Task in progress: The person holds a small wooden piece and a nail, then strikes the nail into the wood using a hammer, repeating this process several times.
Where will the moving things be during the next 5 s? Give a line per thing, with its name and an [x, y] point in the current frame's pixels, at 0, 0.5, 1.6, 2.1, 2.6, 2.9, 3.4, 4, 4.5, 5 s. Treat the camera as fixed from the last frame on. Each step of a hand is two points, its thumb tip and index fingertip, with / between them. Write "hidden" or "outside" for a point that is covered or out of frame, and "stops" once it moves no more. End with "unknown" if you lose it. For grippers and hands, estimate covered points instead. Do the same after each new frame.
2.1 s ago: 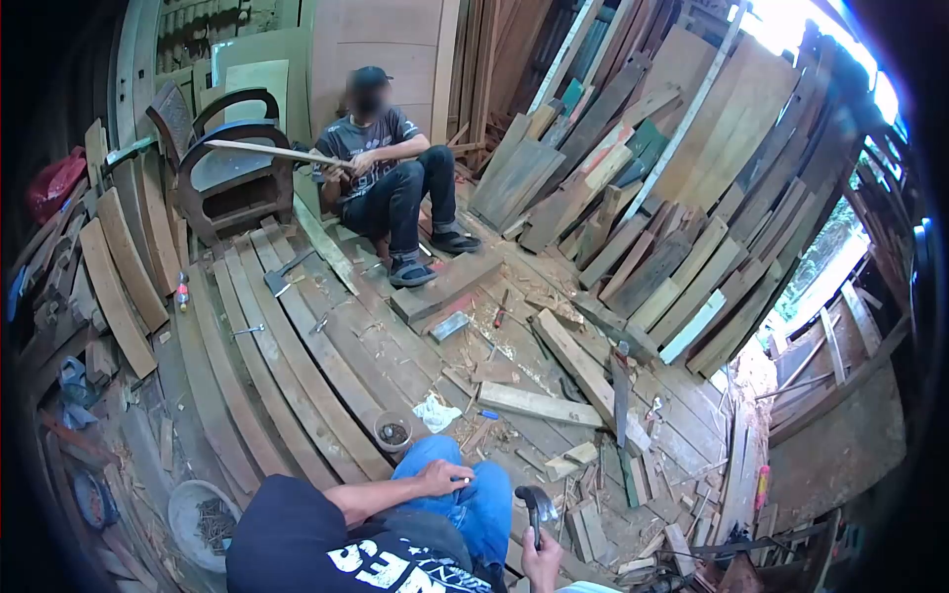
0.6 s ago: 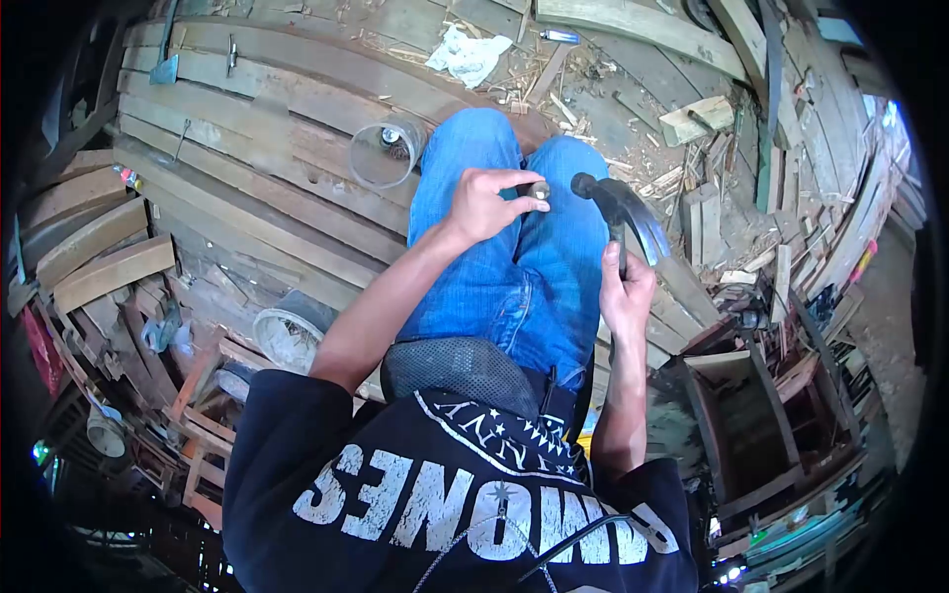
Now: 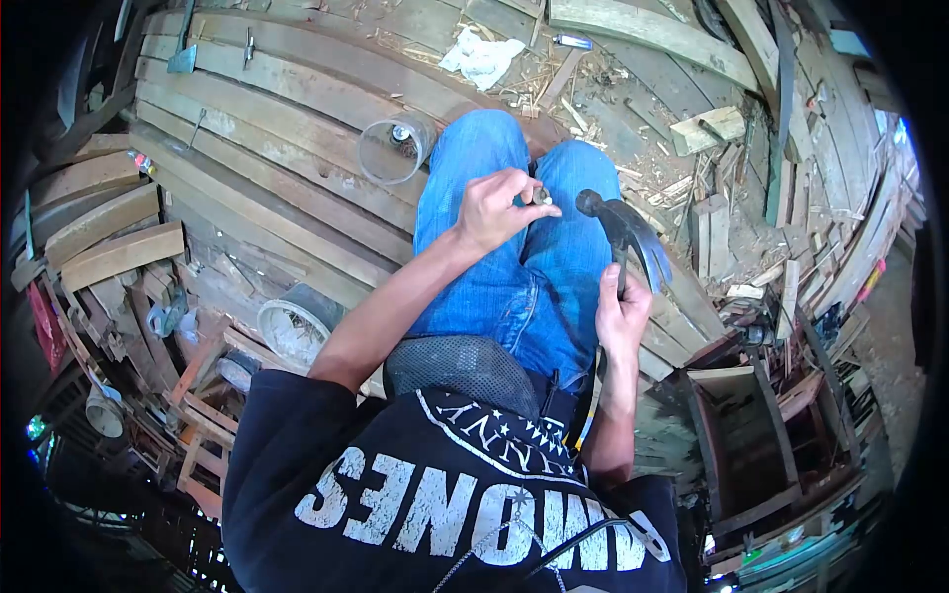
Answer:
claw hammer: [618, 245] [614, 249] [603, 250] [614, 264] [603, 289] [603, 294] [589, 267] [597, 242] stops
small dark cylindrical piece: [538, 196] [543, 206] [528, 218] [542, 218] [532, 214] [526, 211] [516, 207] [522, 198] [533, 200] [540, 198]
left hand: [556, 212]/[520, 201] [557, 222]/[538, 201] [547, 215]/[556, 204] [542, 225]/[548, 215] [528, 240]/[534, 235] [525, 239]/[536, 233] [537, 202]/[547, 194] [541, 195]/[548, 186] [547, 203]/[555, 188] [548, 202]/[554, 198]
right hand: [604, 264]/[598, 271] [602, 271]/[599, 294] [597, 270]/[600, 308] [606, 289]/[605, 322] [596, 308]/[597, 341] [596, 312]/[594, 337] [584, 285]/[589, 316] [587, 263]/[587, 290] [595, 263]/[590, 289] [594, 262]/[590, 271]

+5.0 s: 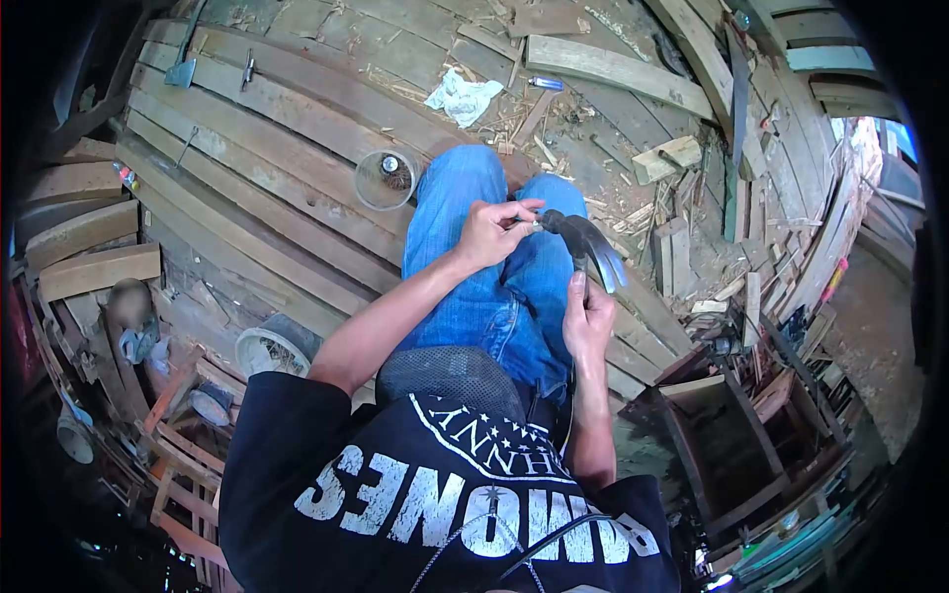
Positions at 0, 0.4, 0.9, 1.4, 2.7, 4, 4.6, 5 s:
claw hammer: [578, 254] [577, 259] [578, 263] [591, 265] [623, 298] [588, 260] [590, 262] [580, 255]
left hand: [530, 225]/[534, 221] [525, 227]/[528, 223] [525, 224]/[540, 210] [537, 228]/[536, 225] [537, 243]/[533, 231] [534, 226]/[543, 200] stops
right hand: [573, 273]/[568, 284] [576, 277]/[573, 308] [571, 277]/[574, 298] [581, 286]/[579, 306] [594, 321]/[587, 302] [590, 274]/[588, 303] [578, 281]/[573, 306] [572, 272]/[576, 309]

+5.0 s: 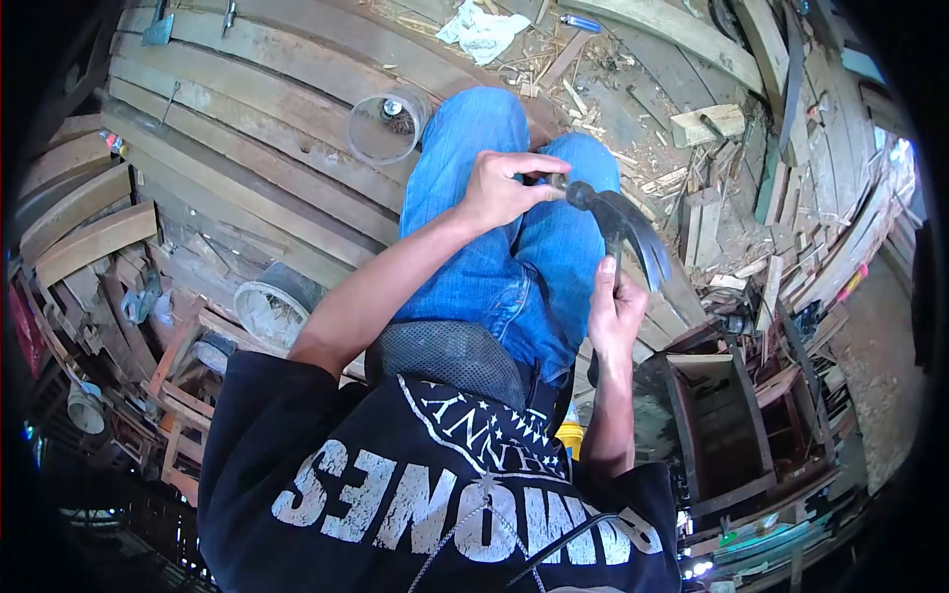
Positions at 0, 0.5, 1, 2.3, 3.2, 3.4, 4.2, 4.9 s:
claw hammer: [612, 237] [618, 238] [615, 237] [597, 253] [605, 240] [618, 242] [617, 245] [601, 230]
small dark cylindrical piece: [549, 179] [550, 184] [542, 197] [533, 194] [535, 189] stops
left hand: [557, 193]/[566, 167] [560, 195]/[565, 167] [561, 201]/[559, 192] [557, 191]/[561, 185] [555, 191]/[562, 186] [556, 193]/[562, 189] [552, 193]/[559, 189] [552, 192]/[567, 180]
right hand: [602, 258]/[600, 298] [610, 260]/[601, 294] [609, 260]/[605, 300] [589, 266]/[590, 280] [593, 264]/[589, 280] [606, 262]/[596, 271] [603, 263]/[598, 281] [596, 263]/[596, 285]

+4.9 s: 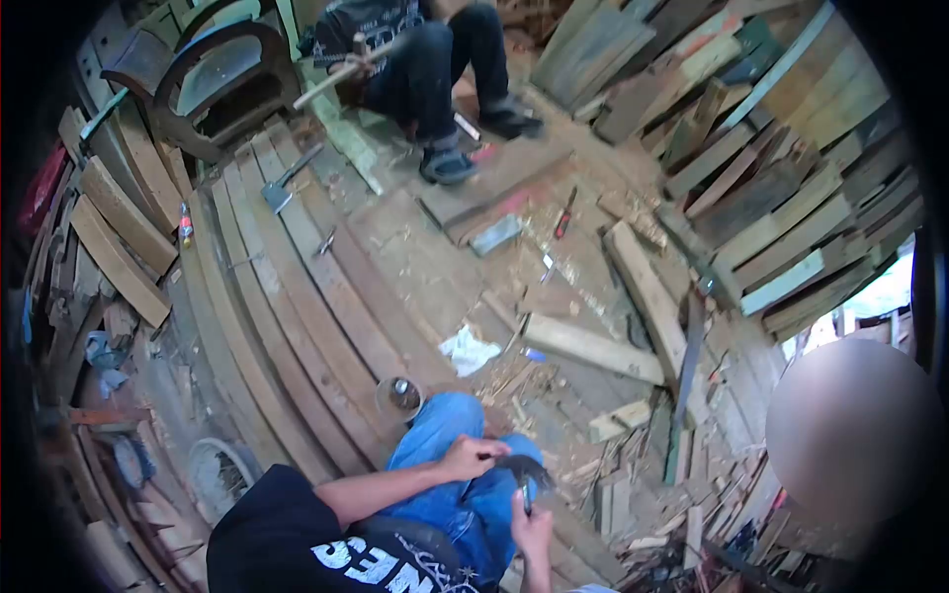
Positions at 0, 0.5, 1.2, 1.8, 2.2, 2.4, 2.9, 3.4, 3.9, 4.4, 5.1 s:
right hand: [519, 498]/[518, 516] [519, 510]/[529, 499] [520, 504]/[521, 518] [520, 496]/[520, 517] [527, 494]/[522, 519] [523, 497]/[521, 518] [520, 494]/[519, 518] [523, 494]/[522, 506] [518, 497]/[519, 507] [511, 498]/[517, 509] [524, 495]/[525, 498]

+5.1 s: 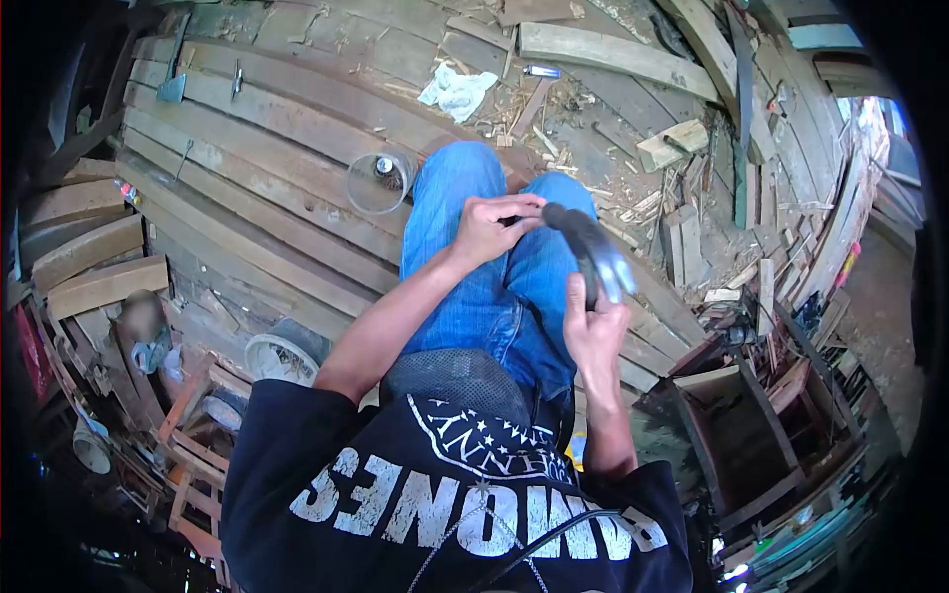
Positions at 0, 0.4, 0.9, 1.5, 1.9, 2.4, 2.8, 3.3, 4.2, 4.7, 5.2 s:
claw hammer: [584, 258] [571, 255] [584, 257] [588, 258] [571, 255] [597, 250] [600, 253] [597, 241] [588, 244] [585, 239] [596, 241]
small dark cylindrical piece: [515, 219] [513, 219] [513, 217] [514, 218] [513, 217] [522, 217] [531, 204] [531, 183] [515, 194] [534, 182] [532, 199]
left hand: [534, 221]/[540, 209] [530, 219]/[538, 209] [528, 221]/[536, 208] [533, 218]/[537, 209] [533, 213]/[539, 203] [537, 218]/[540, 204] [542, 209]/[542, 181] [552, 183]/[540, 182] [536, 207]/[516, 208] [551, 186]/[542, 181] [549, 203]/[540, 190]
right hand: [572, 273]/[577, 275] [561, 277]/[569, 283] [559, 274]/[566, 284] [562, 274]/[568, 288] [561, 275]/[570, 284] [582, 268]/[583, 292] [589, 268]/[587, 289] [585, 258]/[582, 288] [574, 258]/[576, 271] [577, 253]/[577, 274] [590, 258]/[586, 293]

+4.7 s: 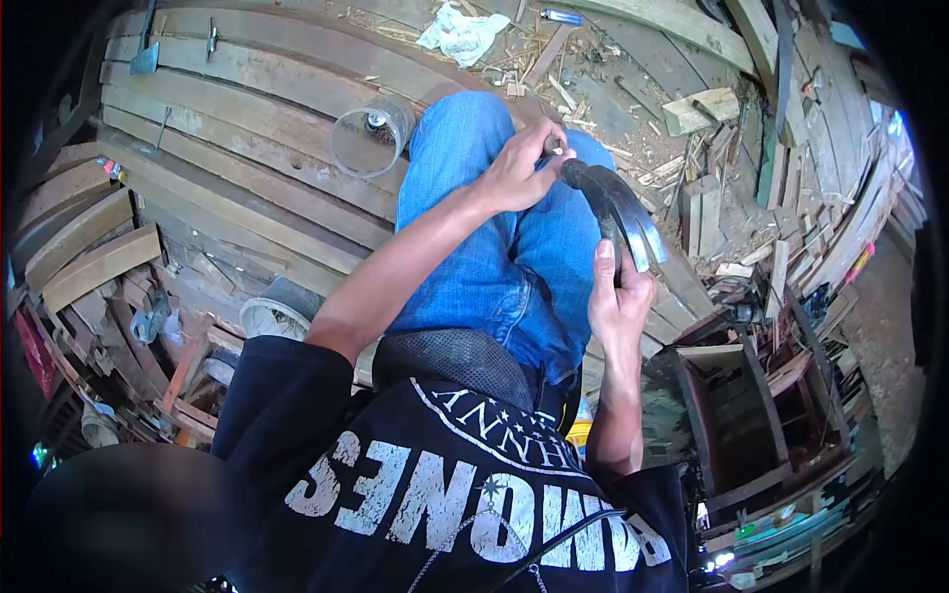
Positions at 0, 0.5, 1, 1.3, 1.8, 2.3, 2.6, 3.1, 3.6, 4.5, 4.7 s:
claw hammer: [609, 222] [621, 225] [621, 236] [656, 286] [633, 297] [599, 254] [600, 242] [586, 237] [614, 240] [615, 232] [625, 241]
small dark cylindrical piece: [552, 147] [548, 165] [535, 159] [533, 172] [502, 195] [531, 188] [530, 187] [525, 185] [529, 184] [529, 188] [531, 195]
left hand: [572, 153]/[562, 147] [567, 171]/[558, 156] [560, 158]/[548, 159] [560, 184]/[550, 166] [530, 208]/[534, 191] [548, 210]/[556, 179] [546, 208]/[549, 173] [542, 207]/[544, 172] [544, 207]/[545, 177] [544, 207]/[546, 182] [548, 209]/[551, 187]
right hand: [599, 240]/[596, 260] [613, 246]/[604, 281] [608, 266]/[609, 291] [637, 309]/[636, 331] [620, 321]/[617, 332] [598, 278]/[587, 300] [597, 268]/[584, 285] [586, 261]/[580, 283] [602, 265]/[583, 289] [615, 252]/[597, 294] [621, 260]/[598, 299]

